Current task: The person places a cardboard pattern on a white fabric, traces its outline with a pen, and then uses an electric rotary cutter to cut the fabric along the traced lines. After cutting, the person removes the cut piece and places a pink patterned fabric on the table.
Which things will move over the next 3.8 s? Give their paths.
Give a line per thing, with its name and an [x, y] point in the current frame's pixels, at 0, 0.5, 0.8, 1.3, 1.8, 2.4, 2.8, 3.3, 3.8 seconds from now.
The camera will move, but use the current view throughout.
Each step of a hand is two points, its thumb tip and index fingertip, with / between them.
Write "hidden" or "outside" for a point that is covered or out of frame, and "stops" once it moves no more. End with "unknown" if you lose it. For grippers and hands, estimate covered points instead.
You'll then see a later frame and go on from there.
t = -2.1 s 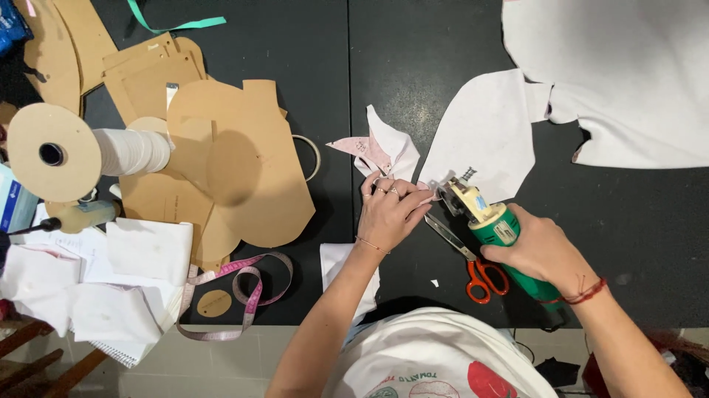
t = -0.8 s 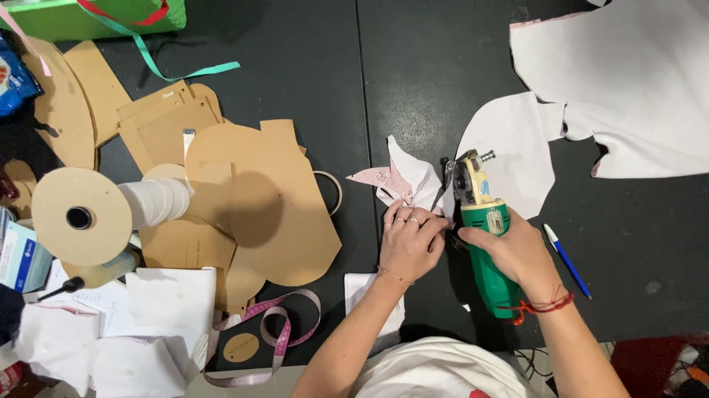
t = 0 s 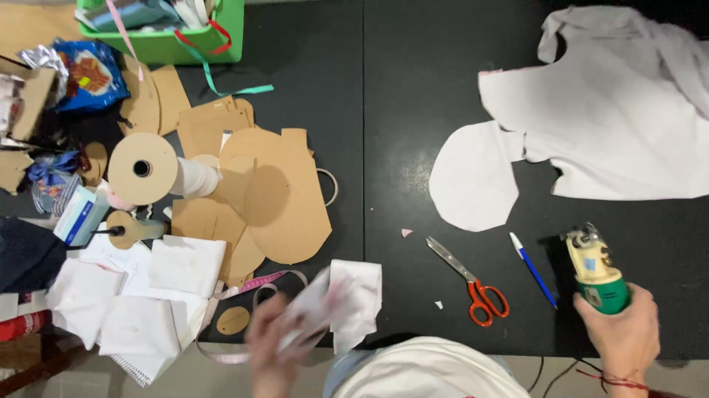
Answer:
green electric rotary cutter: [599, 282] [622, 271] [627, 279] [627, 279] [627, 279] [624, 277] [622, 275] [620, 273] [617, 267]
rounded white fabric cutout: [474, 177] [474, 177] [474, 177] [433, 191] [437, 193] [306, 191] [280, 192] stops
blue and white pen: [533, 270] [533, 270] [533, 270] [533, 270] [533, 270] [533, 270] [533, 270] [533, 270] [521, 256]
orange-handled scissors: [472, 284] [472, 284] [472, 284] [472, 284] [472, 284] [472, 284] [472, 284] [472, 284] [460, 271]
left hand: [302, 327]/[284, 306] [253, 352]/[239, 341] [429, 207]/[412, 195] [402, 219]/[389, 219] [417, 219]/[407, 216] [267, 227]/[256, 212] [266, 276]/[251, 253] [377, 273]/[388, 266] [520, 315]/[551, 291]
right hand: [575, 298]/[621, 289] [595, 275]/[651, 273] [567, 276]/[585, 259] [553, 270]/[557, 259] [476, 204]/[449, 227] [315, 174]/[321, 151] [391, 214]/[397, 195] [588, 275]/[647, 259] [592, 271]/[645, 266]

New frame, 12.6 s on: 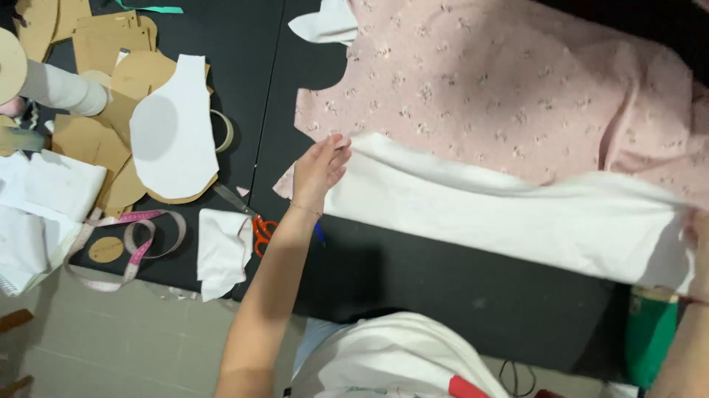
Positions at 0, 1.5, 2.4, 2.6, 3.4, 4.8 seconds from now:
rounded white fabric cutout: [175, 133] [175, 133] [175, 133] [190, 132] [206, 140] [229, 137]
large pink floral fabric with white reverse: [510, 138] [444, 106] stops
blue and white pen: [320, 232] [320, 232] [331, 198] [350, 203] [356, 186] [535, 162]
rounded cardboard pattern: [188, 195] [188, 195] [188, 195] [231, 132] [304, 183] [418, 170]
left hand: [333, 137]/[341, 136] [429, 181]/[426, 148] [223, 174]/[208, 161] [201, 169]/[205, 161] [141, 138]/[140, 132] [392, 191]/[365, 138]
right hand: [695, 218]/[688, 221] [432, 178]/[440, 151] [320, 225]/[332, 224] [292, 209]/[303, 224] [316, 197]/[323, 189] [489, 159]/[493, 153]

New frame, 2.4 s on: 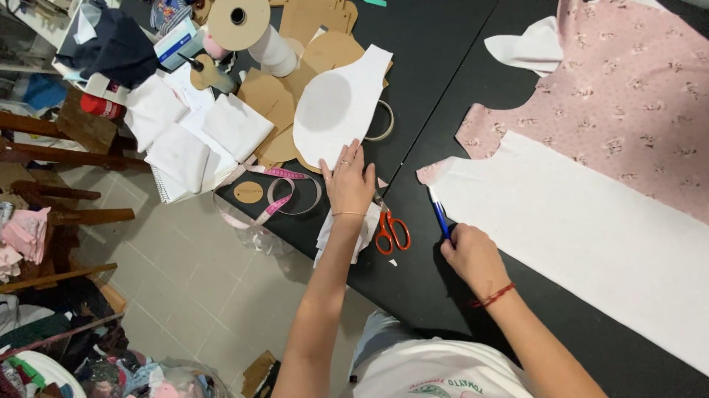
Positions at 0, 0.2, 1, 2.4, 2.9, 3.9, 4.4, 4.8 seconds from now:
rounded white fabric cutout: [338, 108] [359, 120] [374, 132] [385, 134] stops
large pink floral fabric with white reverse: [593, 160] [593, 160] [593, 160] [593, 160] [593, 160] [638, 187] [666, 192] [666, 192]
blue and white pen: [441, 216] [467, 230] [477, 215] [708, 261] [678, 265] [679, 274] stops
rounded cardboard pattern: [312, 163] [385, 128] [433, 196] [562, 224] stops
left hand: [371, 165]/[362, 149] [367, 158]/[375, 152] [349, 119]/[351, 114] [536, 238]/[531, 177] [534, 243]/[533, 180] [483, 219]/[488, 215] [492, 194]/[511, 194] [551, 242]/[558, 194]
right hand: [445, 244]/[455, 247] [439, 223]/[440, 240] [461, 218]/[468, 213] [667, 244]/[676, 239] [639, 249]/[651, 250] [632, 249]/[642, 250] stops

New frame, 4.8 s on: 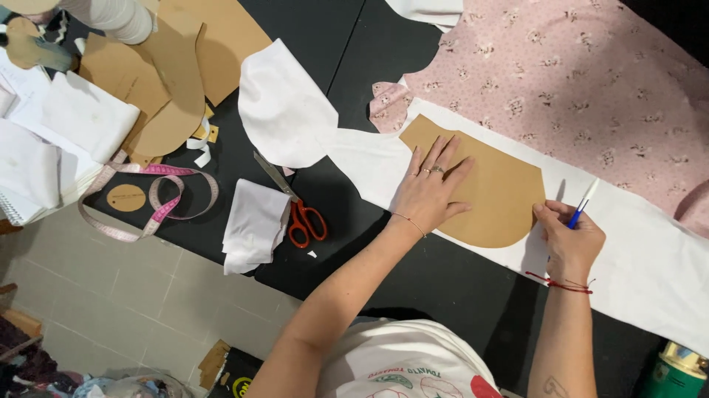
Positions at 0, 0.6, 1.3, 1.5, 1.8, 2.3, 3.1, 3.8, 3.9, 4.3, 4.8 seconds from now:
blue and white pen: [577, 214] [463, 114] [475, 121] [494, 131] [522, 132] [598, 190] [543, 275] [449, 167] [446, 163] [469, 224] [560, 258]
left hand: [469, 208]/[471, 158] [453, 191]/[445, 145] [452, 193]/[445, 143] [455, 192]/[446, 144] [458, 191]/[446, 144] [463, 195]/[450, 149] [513, 227]/[538, 200] [407, 131]/[424, 141] [407, 130]/[428, 138] [402, 131]/[421, 138] [399, 136]/[424, 136]
right hand: [538, 204]/[547, 203] [435, 122]/[433, 112] [452, 118]/[453, 111] [470, 128]/[471, 121] [496, 128]/[496, 124] [574, 177]/[574, 174] [537, 261]/[541, 254] [432, 161]/[429, 154] [427, 158]/[425, 151] [453, 218]/[444, 215] [542, 257]/[530, 250]

